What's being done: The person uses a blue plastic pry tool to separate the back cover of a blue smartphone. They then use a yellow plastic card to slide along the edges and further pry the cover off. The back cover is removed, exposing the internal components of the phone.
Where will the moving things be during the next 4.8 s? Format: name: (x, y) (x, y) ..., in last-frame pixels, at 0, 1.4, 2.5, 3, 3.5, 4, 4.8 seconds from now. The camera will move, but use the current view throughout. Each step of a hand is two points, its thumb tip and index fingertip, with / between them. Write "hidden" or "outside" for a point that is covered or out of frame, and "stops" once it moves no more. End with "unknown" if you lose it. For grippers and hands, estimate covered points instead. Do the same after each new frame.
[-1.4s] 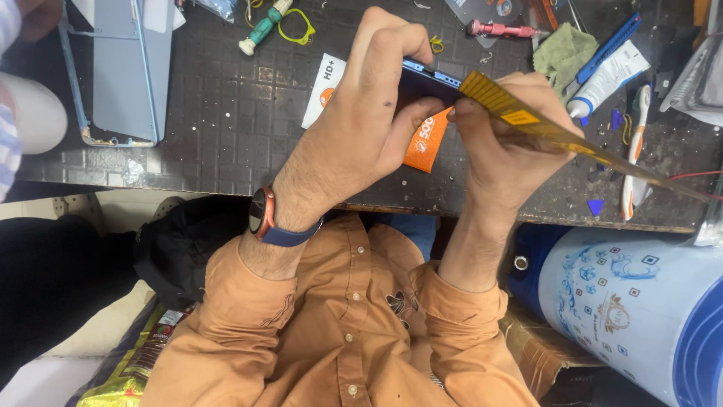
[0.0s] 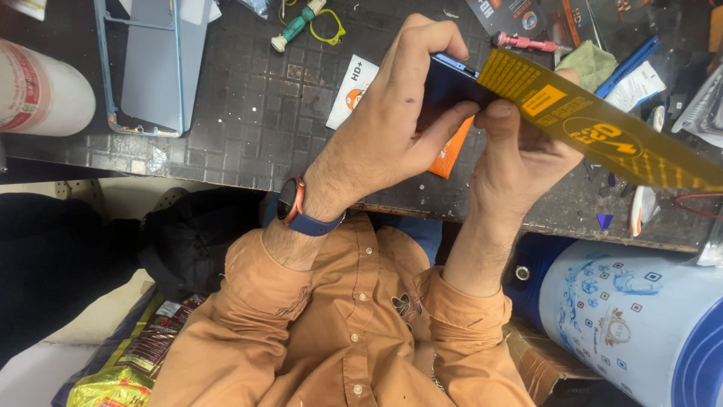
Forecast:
blue smartphone: (454, 86) (359, 92) (363, 100) (398, 123) (364, 107) (360, 100) (372, 99)
yellow and black ESD plastic card: (599, 133) (354, 140) (345, 177) (308, 231) (365, 196) (375, 169) (336, 165)
white glue tube with blue stripe: (635, 88) (635, 88) (635, 88) (641, 97) outside outside hidden
green cleaning cloth: (587, 64) (587, 64) (587, 64) (587, 64) (692, 130) (591, 74) (591, 74)
blue utility knife: (626, 67) (626, 67) (666, 34) (667, 44) (668, 65) stops
left hand: (467, 109)/(452, 54) (414, 112)/(370, 72) (418, 125)/(363, 71) (441, 159)/(395, 88) (416, 129)/(372, 75) (411, 132)/(366, 77) (422, 133)/(372, 82)
right hand: (493, 101)/(510, 96) (608, 69)/(637, 79) (669, 97)/(711, 82) (618, 121)/(663, 118) outside outside unknown

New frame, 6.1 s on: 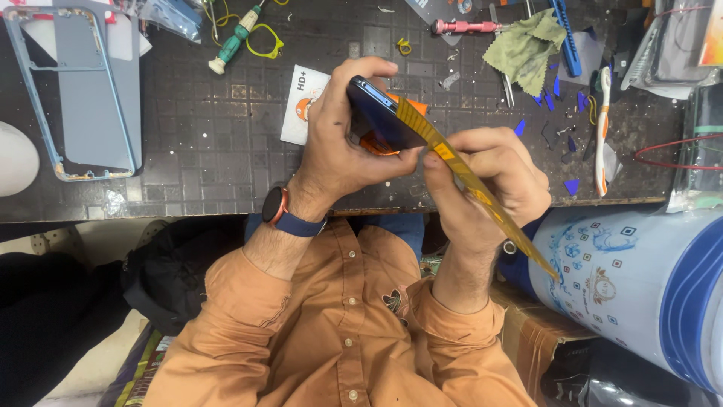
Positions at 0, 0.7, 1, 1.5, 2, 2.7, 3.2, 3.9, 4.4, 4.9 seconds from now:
blue smartphone: (384, 113) (394, 117) (394, 115) (386, 120) (386, 116) (390, 128) (402, 133) (430, 122) (371, 101) (358, 123)
blue phone back cover: (380, 120) (386, 124) (387, 124) (385, 123) (386, 118) (390, 130) (401, 135) (430, 125) (371, 108) (358, 129)
yellow and black ESD plastic card: (477, 188) (465, 191) (457, 190) (463, 151) (484, 135) (493, 155) (480, 168) (565, 86) (546, 115) (482, 140)
left hand: (417, 145)/(387, 73) (426, 149)/(389, 82) (430, 148)/(392, 82) (433, 143)/(394, 83) (432, 135)/(387, 77) (430, 141)/(400, 85) (436, 140)/(411, 92) (435, 169)/(409, 92) (362, 122)/(349, 84) (349, 137)/(340, 112)
right hand: (426, 147)/(452, 167) (413, 138)/(438, 149) (415, 136)/(438, 148) (408, 125)/(441, 139) (411, 106)/(429, 107) (402, 115)/(414, 99) (413, 115)/(432, 127) (483, 108)/(498, 88) (520, 156)/(541, 107) (445, 166)/(476, 131)

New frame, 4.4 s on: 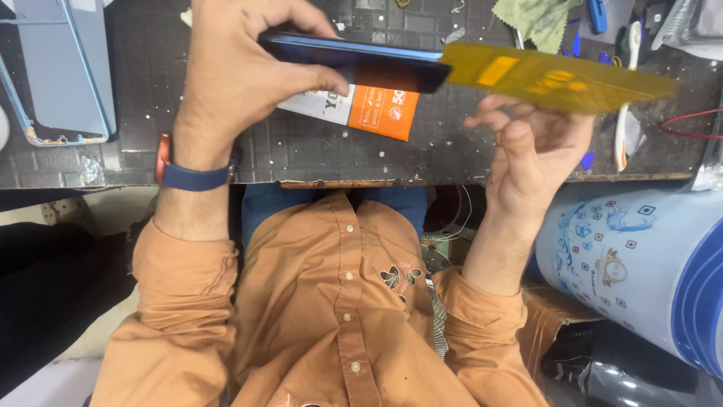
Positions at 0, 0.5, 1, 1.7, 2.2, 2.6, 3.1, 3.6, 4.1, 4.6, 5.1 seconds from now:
blue smartphone: (356, 61) (346, 89) (341, 92) (335, 86) (327, 87) (319, 89) (315, 86) (343, 87) (355, 74) (346, 93) (334, 86)
blue phone back cover: (356, 70) (346, 97) (341, 98) (333, 92) (323, 93) (315, 96) (311, 91) (343, 94) (360, 78) (348, 96) (338, 89)
yellow and black ESD plastic card: (557, 79) (479, 107) (446, 119) (438, 120) (410, 100) (349, 90) (367, 88) (434, 109) (475, 68) (420, 69) (508, 44)
left hand: (346, 86)/(330, 41) (336, 106)/(325, 76) (335, 103)/(329, 78) (340, 99)/(333, 77) (338, 101)/(326, 78) (338, 109)/(328, 83) (335, 105)/(326, 77) (336, 103)/(326, 76) (299, 106)/(323, 67) (300, 50)/(377, 99) (292, 63)/(369, 84)
right hand: (523, 126)/(552, 71) (440, 138)/(474, 98) (437, 110)/(442, 104) (412, 105)/(424, 102) (402, 98)/(412, 92) (353, 91)/(363, 86) (393, 99)/(403, 89) (419, 117)/(438, 106) (442, 66)/(474, 66) (430, 49)/(438, 18) (560, 11)/outside

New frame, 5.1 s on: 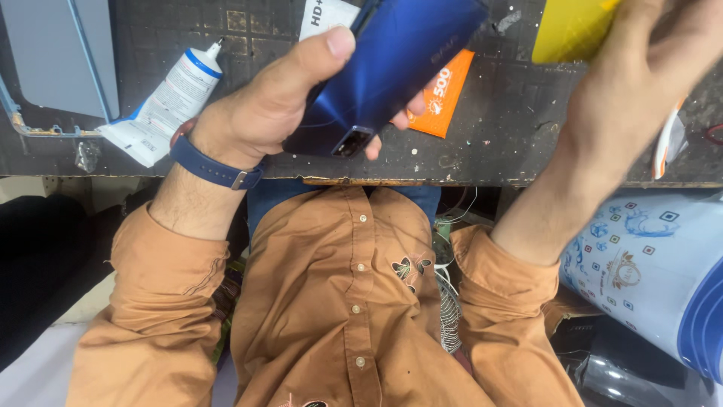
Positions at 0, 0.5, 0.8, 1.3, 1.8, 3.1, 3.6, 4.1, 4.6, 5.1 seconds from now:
blue smartphone: (382, 66) (388, 59) (382, 61) (386, 54) (382, 60) (391, 57) (372, 86) (358, 80) (362, 78) (374, 92)
blue phone back cover: (386, 70) (391, 65) (386, 81) (386, 101) (383, 109) (391, 60) (370, 92) (358, 84) (362, 81) (374, 95)
yellow and black ESD plastic card: (574, 28) outside stops
left hand: (340, 34)/(417, 65) (345, 31)/(410, 66) (350, 41)/(408, 82) (357, 46)/(406, 98) (359, 47)/(405, 104) (174, 44)/(344, 0) (190, 62)/(396, 76) (196, 68)/(390, 74) (218, 49)/(393, 66) (236, 72)/(408, 80)
right hand: outside (433, 46)/(473, 13) (420, 58)/(448, 41) (422, 61)/(442, 53) (428, 80)/(438, 71) (509, 68)/(519, 34) (433, 130)/(460, 110) (402, 112)/(430, 100) (395, 103)/(422, 83) (417, 84)/(435, 97)

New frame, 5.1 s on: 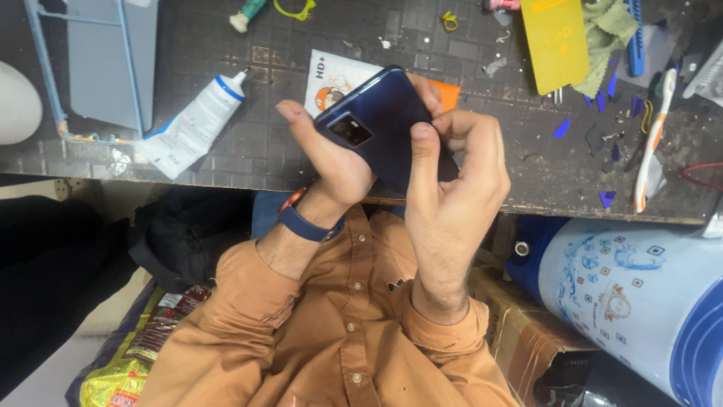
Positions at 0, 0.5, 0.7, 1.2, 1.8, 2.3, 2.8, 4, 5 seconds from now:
blue smartphone: (384, 128) (388, 134) (387, 133) (392, 133) (388, 131) (382, 107) (386, 99) (369, 109) (358, 109)
blue phone back cover: (384, 130) (394, 137) (392, 136) (399, 135) (388, 141) (389, 147) (394, 155) (333, 189) (612, 126)
left hand: (269, 109)/(414, 118) (271, 108)/(417, 121) (270, 104)/(417, 122) (278, 112)/(421, 117) (289, 111)/(406, 102) (280, 101)/(418, 108) (289, 95)/(416, 92) (245, 105)/(386, 86) (235, 93)/(358, 73)
right hand: (421, 122)/(436, 133) (429, 127)/(435, 130) (429, 133)/(433, 140) (413, 135)/(445, 103) (411, 122)/(428, 117) (408, 131)/(426, 128) (414, 141)/(419, 142) (328, 229)/(341, 240) (596, 111)/(603, 108)

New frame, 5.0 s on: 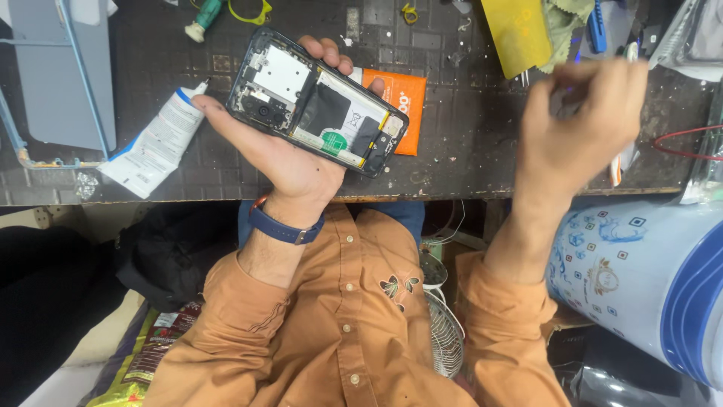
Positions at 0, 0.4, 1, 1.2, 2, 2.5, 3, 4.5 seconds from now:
blue smartphone: (317, 102) (319, 101) (328, 99) (330, 100) (346, 110) (353, 112) (342, 96) (407, 115)
blue phone back cover: (571, 99) (535, 18) (506, 8) (506, 8) (506, 8) (506, 8) (506, 8) hidden
left hand: (186, 95)/(311, 64) (186, 85)/(313, 68) (212, 74)/(343, 72) (214, 72)/(341, 71) (242, 69)/(342, 51) (318, 88)/(360, 37) (290, 126)/(210, 89) (354, 157)/(328, 134)
right hand: (560, 87)/(565, 83) (519, 67)/(529, 44) (341, 150)/(342, 114) (349, 153)/(357, 113) (357, 177)/(394, 105) (361, 188)/(405, 123) (383, 149)/(376, 61) unknown

